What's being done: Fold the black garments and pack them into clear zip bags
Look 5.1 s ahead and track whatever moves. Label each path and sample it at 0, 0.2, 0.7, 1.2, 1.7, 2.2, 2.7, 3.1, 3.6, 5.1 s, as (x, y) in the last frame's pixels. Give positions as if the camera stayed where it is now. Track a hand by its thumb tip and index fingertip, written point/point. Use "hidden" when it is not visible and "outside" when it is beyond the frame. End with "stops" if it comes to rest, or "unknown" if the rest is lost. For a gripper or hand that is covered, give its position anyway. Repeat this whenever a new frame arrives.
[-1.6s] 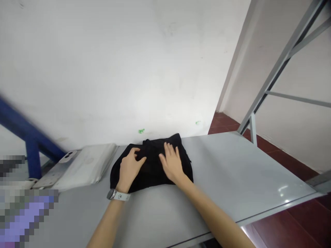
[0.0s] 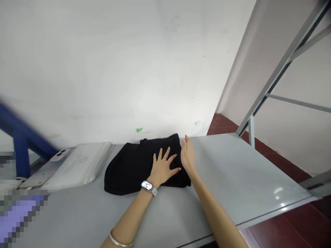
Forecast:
black garment: (171, 158) (171, 158) (169, 159) (166, 162) (166, 162) (166, 162) (166, 161) (162, 162) (160, 162) (158, 161)
clear zip bag: hidden hidden hidden (88, 163) (83, 166) (127, 165) (132, 163) (131, 163) (131, 163) (140, 158)
left hand: (180, 169)/(177, 154) (179, 165)/(176, 152) (112, 151)/(112, 145) (96, 162)/(93, 163) (91, 166)/(93, 168) (140, 164)/(142, 167) (147, 165)/(149, 167) (145, 162)/(148, 164) (145, 161)/(149, 158) (151, 162)/(155, 153)
right hand: (185, 140)/(186, 135) (185, 140)/(183, 135) (159, 152)/(157, 145) (152, 177)/(155, 152) (154, 183)/(154, 156) (155, 179)/(155, 155) (159, 164)/(157, 152) (153, 174)/(149, 159) (148, 169)/(147, 156) (146, 168)/(146, 153)

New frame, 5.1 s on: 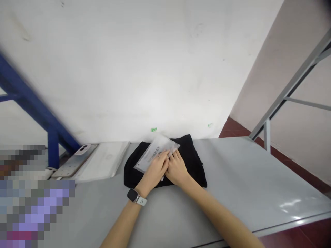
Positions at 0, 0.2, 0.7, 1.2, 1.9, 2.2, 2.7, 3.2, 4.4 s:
black garment: (173, 160) (173, 160) (170, 160) (171, 153) (170, 152) (170, 152) (170, 152) (169, 154) (165, 159)
clear zip bag: (157, 156) (158, 157) (157, 158) (168, 152) (168, 153) (168, 153) (168, 153) (168, 154) (165, 159)
left hand: (167, 160)/(171, 151) (170, 162)/(173, 154) (167, 160)/(172, 153) (162, 167)/(166, 166) (164, 166)/(167, 170) (162, 171)/(162, 171) (161, 168)/(162, 173) (158, 166)/(159, 171) (156, 159)/(157, 150)
right hand: (162, 165)/(162, 152) (165, 171)/(164, 155) (161, 170)/(156, 162) (166, 165)/(166, 151) (168, 160)/(163, 155) (168, 163)/(165, 151) (167, 171)/(166, 172) (179, 161)/(178, 166) (165, 160)/(165, 151)

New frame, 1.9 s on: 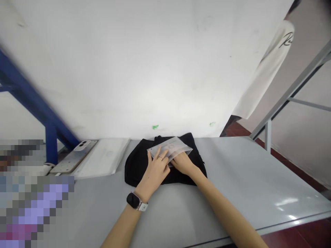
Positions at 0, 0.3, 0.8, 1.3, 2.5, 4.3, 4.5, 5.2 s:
black garment: (171, 150) (172, 150) (172, 150) (171, 152) (166, 157) (215, 149) (221, 148) hidden
clear zip bag: (170, 151) (169, 152) (170, 151) (170, 152) (166, 157) (215, 149) (221, 148) (214, 153)
left hand: (165, 164)/(168, 168) (163, 169)/(163, 169) (162, 166)/(164, 171) (159, 163)/(160, 169) (157, 156)/(158, 148) (159, 167)/(159, 153) (157, 169)/(158, 153) (144, 182)/(155, 164)
right hand: (169, 158)/(165, 153) (169, 161)/(166, 149) (169, 169)/(167, 170) (180, 159)/(180, 165) (167, 158)/(166, 149) (221, 147)/(220, 148) (227, 149)/(227, 150) (205, 149)/(204, 142)

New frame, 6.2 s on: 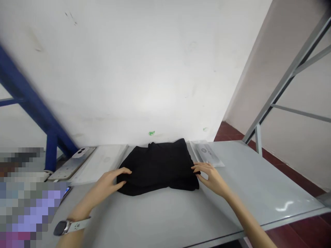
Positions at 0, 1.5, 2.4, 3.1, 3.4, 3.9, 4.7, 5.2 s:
black garment: (159, 167) (158, 168) (158, 169) (172, 162) (179, 163) (175, 164) (168, 164) (173, 163)
left hand: (129, 179)/(131, 174) (157, 166)/(160, 157) (121, 174)/(134, 172) (169, 149)/(172, 152) (194, 160)/(196, 162) (165, 154)/(161, 158) (153, 159)/(150, 152) (166, 154)/(167, 145)
right hand: (198, 174)/(193, 175) (160, 163)/(159, 154) (157, 169)/(161, 157) (203, 144)/(197, 144) (204, 143)/(197, 143) (193, 150)/(193, 150) (164, 165)/(166, 153) (182, 153)/(177, 147)

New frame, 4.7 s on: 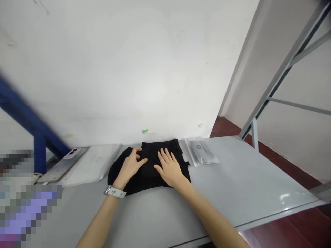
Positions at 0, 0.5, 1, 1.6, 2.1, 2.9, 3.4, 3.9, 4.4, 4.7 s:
black garment: (161, 163) (165, 162) (162, 161) (170, 162) (173, 163) (171, 163) (166, 164) (166, 165) (166, 164) (164, 163)
clear zip bag: hidden hidden hidden hidden hidden hidden (96, 164) (104, 160) (136, 163) (135, 163)
left hand: (146, 158)/(142, 151) (158, 153)/(159, 144) (143, 152)/(145, 143) (168, 153)/(169, 149) (170, 161)/(170, 153) (170, 159)/(169, 150) (110, 160)/(108, 155) (120, 159)/(121, 161) (151, 163)/(153, 166) (147, 161)/(152, 161)
right hand: (156, 164)/(159, 152) (175, 152)/(171, 145) (178, 155)/(177, 156) (179, 153)/(177, 151) (180, 152)/(177, 150) (174, 151)/(170, 146) (148, 181)/(154, 156) (151, 182)/(153, 158) (158, 161)/(157, 151) (152, 174)/(149, 161)

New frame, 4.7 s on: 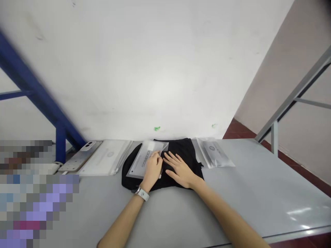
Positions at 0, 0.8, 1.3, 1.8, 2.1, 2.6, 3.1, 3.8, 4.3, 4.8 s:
black garment: (177, 161) (174, 161) (170, 160) (171, 160) (167, 161) (163, 158) stops
clear zip bag: (148, 159) (148, 159) (148, 157) (154, 157) (151, 158) (152, 156) (152, 156) (157, 157) (158, 157) (160, 158)
left hand: (159, 158)/(163, 158) (162, 157)/(166, 157) (160, 155)/(165, 150) (167, 160)/(171, 153) (164, 157)/(168, 151) (163, 158)/(168, 150) (163, 157)/(167, 152) (166, 157)/(170, 159) (166, 160)/(171, 153) (149, 178)/(149, 176)
right hand: (165, 172)/(162, 159) (164, 167)/(161, 153) (157, 167)/(152, 158) (163, 170)/(162, 156) (160, 173)/(158, 165) (156, 165)/(153, 156) (171, 165)/(161, 160) (166, 159)/(162, 159) (166, 164)/(161, 159) (165, 173)/(161, 169)

